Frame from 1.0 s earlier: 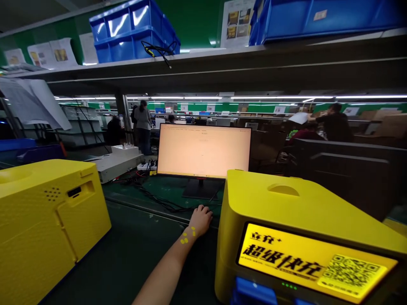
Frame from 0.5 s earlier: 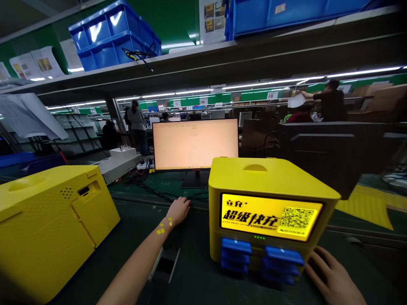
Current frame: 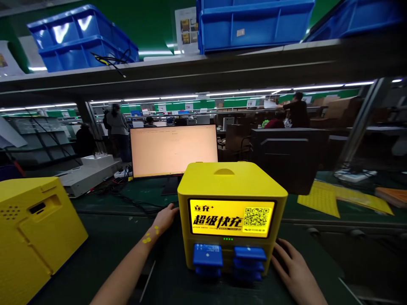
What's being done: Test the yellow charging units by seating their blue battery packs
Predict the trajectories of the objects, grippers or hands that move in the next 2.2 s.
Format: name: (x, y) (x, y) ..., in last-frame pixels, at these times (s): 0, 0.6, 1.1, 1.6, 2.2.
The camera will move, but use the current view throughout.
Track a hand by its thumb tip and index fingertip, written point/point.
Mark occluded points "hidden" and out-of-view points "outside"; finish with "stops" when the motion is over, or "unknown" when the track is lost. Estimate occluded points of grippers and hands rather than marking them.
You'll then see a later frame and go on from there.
left hand: (178, 211)/(176, 208) (170, 233)/(171, 226) (200, 250)/(203, 264) (201, 258)/(206, 265) (200, 259)/(205, 273)

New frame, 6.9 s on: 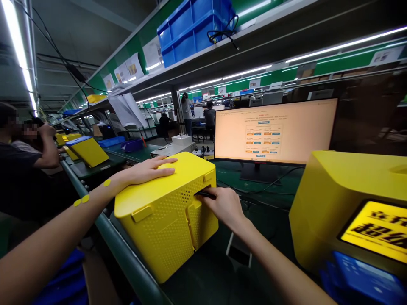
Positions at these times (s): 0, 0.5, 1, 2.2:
yellow charging unit: (169, 212) (170, 213) (171, 214) (204, 182)
right hand: (202, 197)/(199, 192) (200, 196)/(201, 193) (212, 198)/(206, 192) outside

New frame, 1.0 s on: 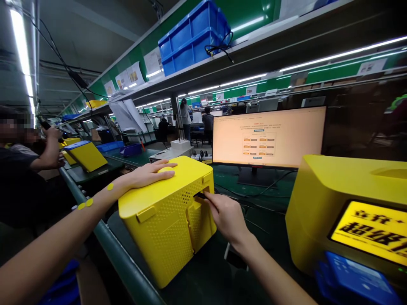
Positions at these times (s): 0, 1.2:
yellow charging unit: (170, 216) (202, 185)
left hand: (173, 172)/(176, 165) (258, 216)/(254, 211)
right hand: (210, 201)/(204, 195) outside

